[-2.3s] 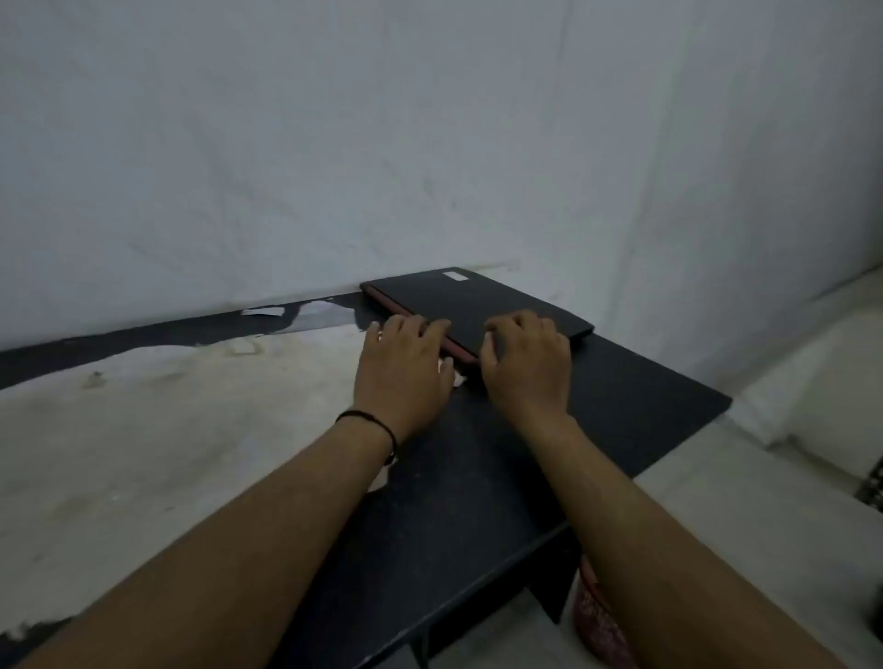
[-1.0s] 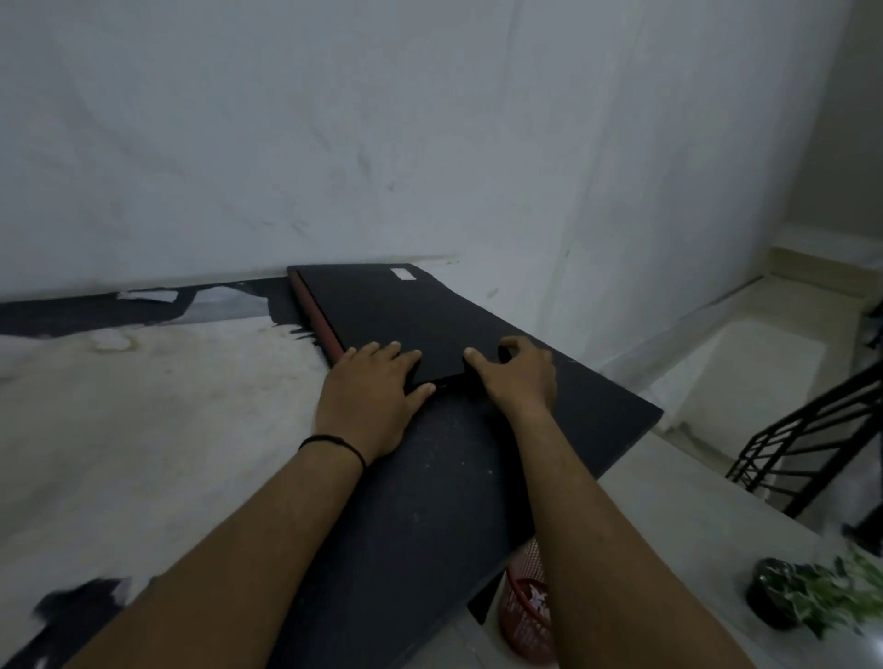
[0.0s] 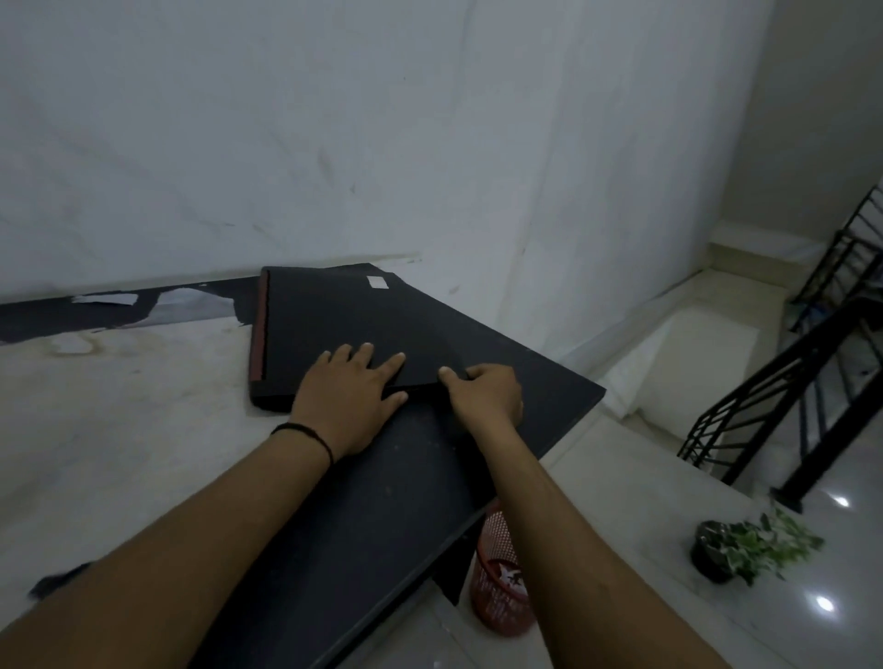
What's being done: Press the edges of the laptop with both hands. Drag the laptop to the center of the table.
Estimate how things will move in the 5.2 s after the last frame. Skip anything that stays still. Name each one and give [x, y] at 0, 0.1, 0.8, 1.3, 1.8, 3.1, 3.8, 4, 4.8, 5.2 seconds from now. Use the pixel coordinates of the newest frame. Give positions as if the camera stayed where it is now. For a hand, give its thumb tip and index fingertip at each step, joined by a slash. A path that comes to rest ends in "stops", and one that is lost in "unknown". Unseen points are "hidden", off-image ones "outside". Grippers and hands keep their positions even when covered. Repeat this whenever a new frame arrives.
black laptop with red trim: [352, 328] [342, 332] [334, 336] [300, 344] [292, 343] [275, 395] [300, 407] stops
left hand: [404, 391]/[398, 344] [389, 403]/[382, 352] [449, 397]/[397, 345] [397, 424]/[366, 365] [418, 377]/[377, 347] [413, 397]/[399, 354] [398, 437]/[389, 397] [376, 430]/[383, 379] [366, 426]/[375, 373] [348, 451]/[336, 398]
right hand: [440, 366]/[450, 389] [423, 378]/[440, 409] [428, 353]/[423, 373] [410, 358]/[413, 370] [415, 327]/[421, 334] [443, 343]/[464, 334] [496, 391]/[485, 382] [505, 394]/[493, 379] [434, 411]/[426, 378] [414, 428]/[395, 375]

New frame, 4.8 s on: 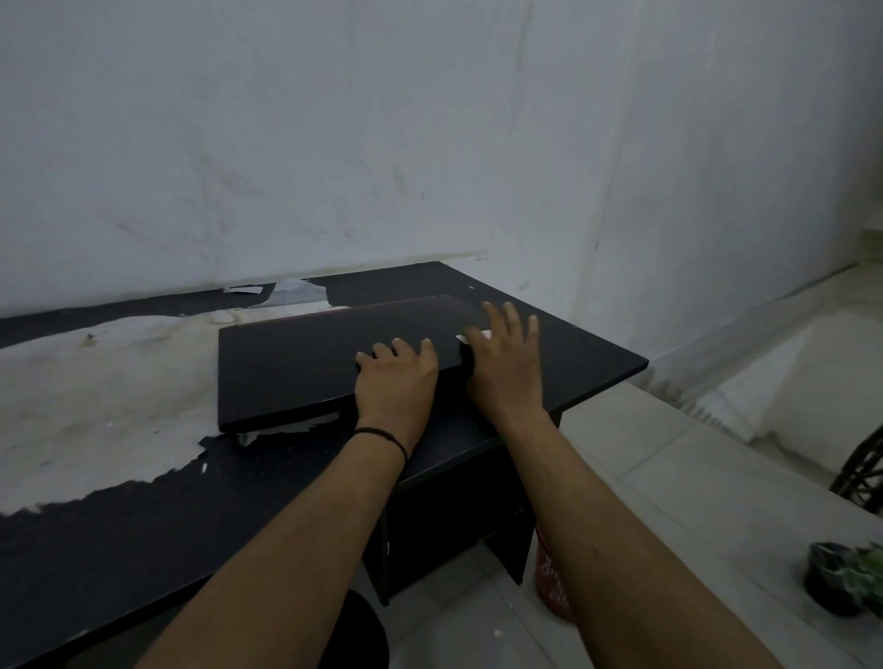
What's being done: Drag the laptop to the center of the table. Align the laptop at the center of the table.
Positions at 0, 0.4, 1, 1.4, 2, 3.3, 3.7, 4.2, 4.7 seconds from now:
black laptop with red trim: [362, 353] [363, 355] [363, 349] [322, 340] [9, 379] outside outside outside outside
left hand: [411, 371]/[420, 332] [396, 388]/[389, 349] [349, 382]/[358, 337] [282, 377]/[300, 340] outside outside outside outside outside
right hand: [469, 365]/[463, 340] [452, 378]/[438, 336] [449, 384]/[423, 338] [415, 395]/[389, 351] [177, 437]/[130, 387] outside/[31, 446] outside/[22, 453] outside/[58, 450] [95, 445]/[196, 405]

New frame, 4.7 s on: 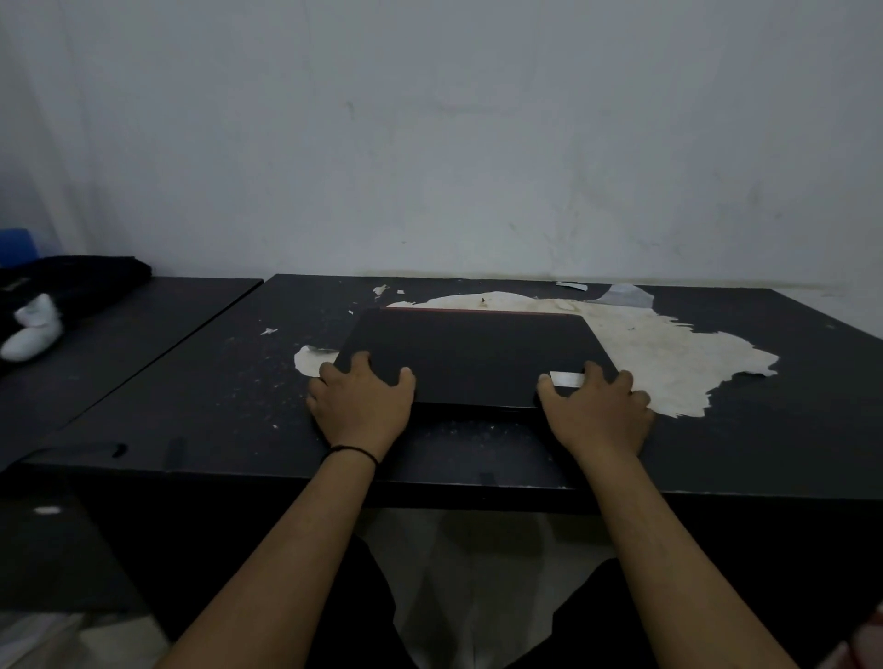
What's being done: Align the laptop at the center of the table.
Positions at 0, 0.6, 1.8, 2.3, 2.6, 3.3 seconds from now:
black laptop with red trim: [476, 355] [471, 355] [478, 386] stops
left hand: [406, 370]/[365, 362] [414, 373]/[352, 360] [396, 421]/[348, 394] [391, 426]/[347, 402] [414, 434]/[407, 410] [452, 434]/[445, 417]
right hand: [546, 377]/[591, 370] [540, 382]/[603, 376] [599, 429]/[627, 431] [602, 437]/[613, 419] [570, 445]/[569, 423] [525, 447]/[524, 424]

